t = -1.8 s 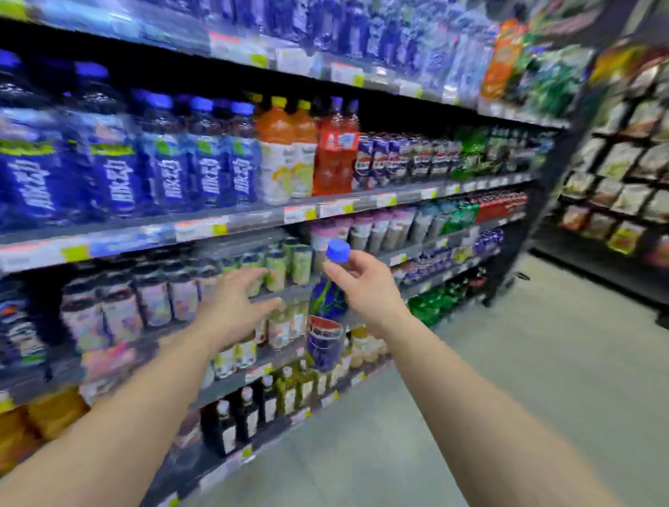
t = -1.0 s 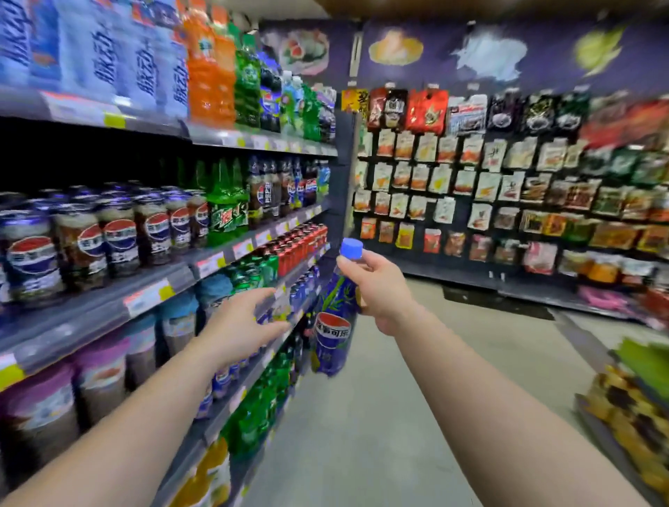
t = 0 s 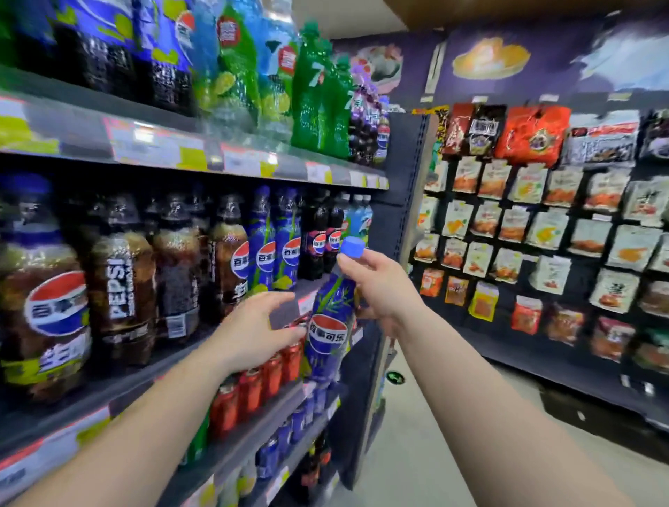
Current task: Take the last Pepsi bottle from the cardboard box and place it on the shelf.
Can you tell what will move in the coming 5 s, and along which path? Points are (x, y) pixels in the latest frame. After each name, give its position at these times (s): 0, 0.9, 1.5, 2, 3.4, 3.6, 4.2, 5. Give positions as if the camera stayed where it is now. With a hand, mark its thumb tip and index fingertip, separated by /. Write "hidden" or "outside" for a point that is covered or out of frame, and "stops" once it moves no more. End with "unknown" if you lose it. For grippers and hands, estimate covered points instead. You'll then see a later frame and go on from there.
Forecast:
blue bamboo-print Pepsi bottle: (331, 316) (332, 233) (308, 237) (304, 238) (305, 238) (310, 237) (307, 237) (307, 230)
left hand: (304, 334)/(294, 298) (323, 275)/(303, 257) (313, 266)/(289, 247) (310, 271)/(288, 249) (308, 277)/(283, 261) (307, 272)/(281, 259) (295, 276)/(269, 256) (277, 280)/(248, 265)
right hand: (338, 255)/(334, 257) (324, 201)/(328, 205) (302, 206)/(298, 208) (307, 262)/(311, 245) (304, 219)/(300, 213) (302, 218)/(303, 222) (307, 222)/(300, 207) (280, 209)/(270, 192)

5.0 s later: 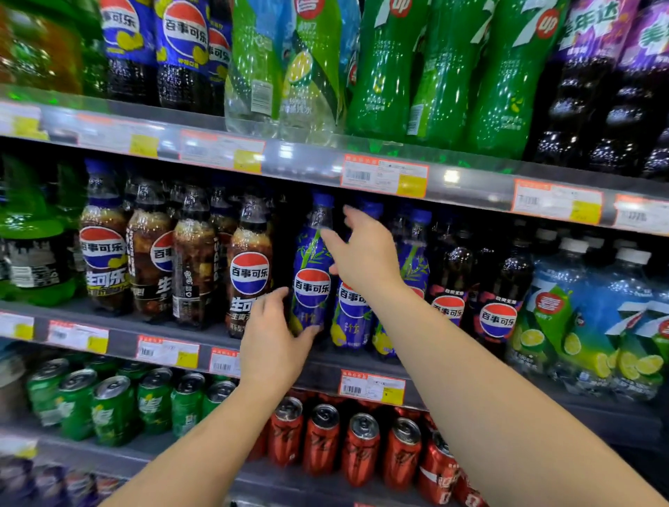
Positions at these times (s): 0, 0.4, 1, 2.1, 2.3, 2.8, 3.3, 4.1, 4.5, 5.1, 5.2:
brown Pepsi bottle with black cap: (194, 260) (194, 260) (194, 260) (201, 255) (207, 260) (209, 258) (203, 258) (192, 259) (183, 258) (155, 253) (155, 253)
left hand: (317, 326)/(283, 288) (312, 324)/(289, 284) (260, 311)/(228, 279) (214, 302)/(178, 271) (215, 306)/(192, 276) (218, 311)/(195, 271) (216, 309)/(181, 273) (206, 314)/(188, 262) (194, 315)/(183, 264) (139, 313)/(128, 271) (139, 314)/(126, 271)
right hand: (323, 227)/(342, 206) (308, 232)/(328, 231) (244, 230)/(265, 215) (184, 207)/(214, 213) (203, 212)/(222, 199) (208, 216)/(223, 198) (191, 212)/(223, 207) (197, 235)/(226, 211) (191, 230)/(231, 205) (145, 220)/(187, 206) (139, 220)/(182, 212)

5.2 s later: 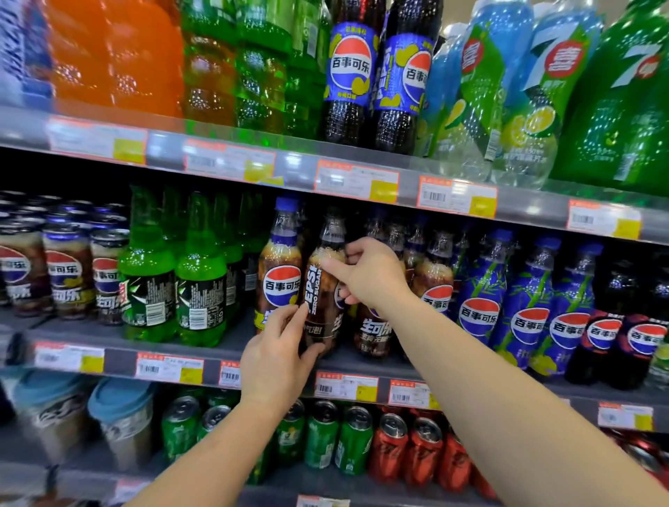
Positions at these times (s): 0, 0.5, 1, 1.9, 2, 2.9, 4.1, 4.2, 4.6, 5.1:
blue bamboo-print Pepsi bottle: (482, 299) (482, 299) (482, 299) (482, 299) (482, 299) (482, 299) (475, 301) (471, 300) (466, 300) (461, 301)
brown Pepsi bottle with blue cap and yellow accents: (280, 276) (280, 276) (280, 276) (284, 279) (284, 279) (281, 280) (269, 279) (268, 279) (258, 277) (288, 273)
left hand: (317, 350)/(302, 307) (314, 353)/(303, 310) (299, 343)/(280, 306) (295, 334)/(266, 293) (293, 335)/(264, 293) (292, 335)/(262, 295) (280, 327)/(232, 288) (279, 325)/(232, 286) (271, 331)/(234, 298) (351, 307)/(288, 273)
right hand: (323, 256)/(345, 245) (336, 254)/(353, 233) (327, 257)/(353, 240) (341, 279)/(368, 257) (333, 321)/(359, 302) (360, 336)/(400, 327) (453, 338)/(495, 336) (449, 338)/(490, 335) (451, 340)/(484, 330) (495, 352)/(529, 346)

